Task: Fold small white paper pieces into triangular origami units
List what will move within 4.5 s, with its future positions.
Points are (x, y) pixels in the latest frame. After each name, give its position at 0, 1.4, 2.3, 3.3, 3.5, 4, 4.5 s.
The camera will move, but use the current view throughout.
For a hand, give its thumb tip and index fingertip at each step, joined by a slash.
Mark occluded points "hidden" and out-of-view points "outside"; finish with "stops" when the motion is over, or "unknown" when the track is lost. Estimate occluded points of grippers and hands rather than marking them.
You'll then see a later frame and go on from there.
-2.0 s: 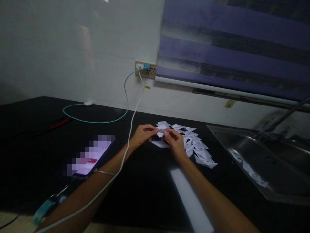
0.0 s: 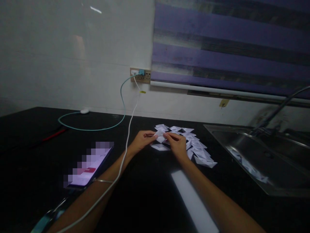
folded white paper piece: (160, 137) (159, 137) (158, 139) (160, 137) (159, 138) (158, 138) (156, 145)
left hand: (159, 137)/(160, 137) (156, 135)/(157, 133) (159, 139)/(158, 137) (162, 134)/(158, 141) (162, 136)/(158, 140) (158, 130)/(156, 141) (159, 135)/(161, 140)
right hand: (164, 134)/(163, 134) (163, 136)/(163, 133) (162, 139)/(159, 136) (164, 137)/(161, 132) (160, 137)/(160, 137) (161, 137)/(160, 138) (156, 143)/(157, 144)

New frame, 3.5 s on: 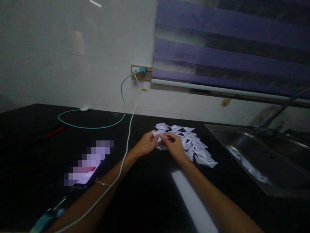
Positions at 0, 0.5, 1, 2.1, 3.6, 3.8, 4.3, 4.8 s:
folded white paper piece: (159, 137) (159, 137) (157, 144) (160, 141) (158, 144) (159, 143) (159, 144) (160, 141)
left hand: (163, 135)/(159, 139) (159, 129)/(157, 140) (159, 134)/(161, 140) (161, 141)/(160, 133) (162, 141)/(158, 151) (160, 136)/(158, 151) (160, 140)/(156, 147) (159, 136)/(157, 139)
right hand: (161, 136)/(161, 136) (162, 136)/(161, 137) (157, 143)/(158, 143) (164, 143)/(164, 138) (160, 141)/(160, 140) (161, 140)/(162, 139) (161, 141)/(160, 140) (164, 138)/(163, 138)

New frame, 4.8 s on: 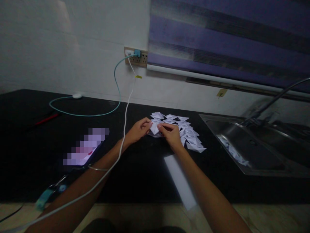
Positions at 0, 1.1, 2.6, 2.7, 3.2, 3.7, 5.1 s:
folded white paper piece: (155, 128) (153, 124) (153, 122) (153, 122) (152, 127) (153, 134) (155, 136)
left hand: (153, 124)/(152, 127) (148, 119)/(147, 125) (156, 121)/(151, 131) (159, 125)/(152, 131) (153, 120)/(151, 125) (153, 133)/(152, 132) (152, 132)/(152, 128)
right hand: (158, 126)/(157, 126) (158, 125)/(157, 124) (157, 128)/(158, 131) (157, 127)/(159, 132) (155, 131)/(155, 133) (157, 134)/(156, 133) (159, 113)/(161, 112)

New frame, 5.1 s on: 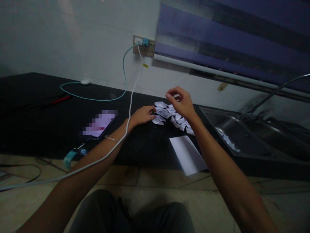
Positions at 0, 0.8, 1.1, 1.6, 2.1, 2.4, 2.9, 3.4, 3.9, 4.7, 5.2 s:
white paper sheet: (188, 155) (188, 155) (186, 150) (183, 128) (162, 108) (160, 108) (151, 113) (152, 116) (149, 110) stops
folded white paper piece: hidden hidden hidden hidden hidden hidden (174, 120) (172, 121) (180, 116) (176, 120) (174, 120)
left hand: (156, 116)/(156, 113) (166, 130)/(168, 130) (169, 132)/(170, 132) (167, 102)/(173, 110) (161, 105)/(163, 106) (158, 105)/(160, 103) (151, 106)/(151, 110) (152, 108)/(152, 112) (149, 102)/(148, 106) (150, 103)/(150, 107) (151, 104)/(149, 106)
right hand: (166, 95)/(167, 96) (189, 174)/(188, 167) (195, 154)/(194, 159) (198, 115)/(195, 116) (176, 98)/(178, 95) (171, 112)/(170, 112) (174, 121)/(174, 120) (173, 126)/(170, 123) (178, 114)/(179, 114) (179, 119)/(175, 119) (176, 123)/(172, 123)

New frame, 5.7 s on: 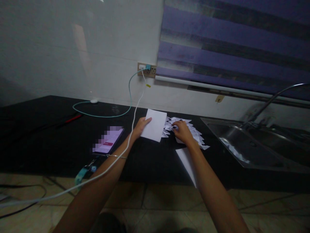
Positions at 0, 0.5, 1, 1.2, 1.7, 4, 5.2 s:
white paper sheet: (154, 125) (154, 125) (154, 125) (154, 125) (154, 125) (160, 140) (161, 128)
left hand: (153, 118)/(153, 121) (154, 118)/(154, 121) (154, 118)/(154, 121) (154, 118)/(154, 121) (154, 118)/(153, 122) (165, 136)/(164, 135) (166, 128)/(166, 124)
right hand: (175, 129)/(172, 126) (181, 132)/(177, 131) (182, 132)/(178, 131) (183, 134)/(178, 132) (173, 129)/(169, 128) (165, 131)/(164, 126) (162, 132)/(161, 132)

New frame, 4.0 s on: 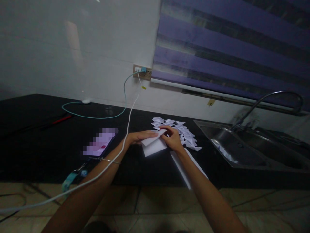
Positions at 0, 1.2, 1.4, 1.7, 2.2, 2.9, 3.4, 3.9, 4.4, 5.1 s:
white paper sheet: (154, 142) (156, 130) (158, 129) (155, 130) (154, 133) (154, 137) (153, 138) stops
left hand: (159, 138)/(158, 137) (160, 130)/(161, 126) (160, 130)/(160, 130) (157, 133)/(156, 133) (155, 138)/(154, 135) (156, 143)/(155, 140) (156, 144)/(154, 141) (157, 142)/(153, 143) (156, 143)/(153, 142) (155, 140)/(152, 143)
right hand: (160, 134)/(159, 128) (157, 134)/(155, 134) (158, 133)/(157, 132) (161, 130)/(160, 135) (174, 119)/(171, 125) (157, 139)/(159, 146) (156, 140)/(158, 146) (157, 139)/(159, 146) (155, 140)/(158, 146) (158, 139)/(159, 144)

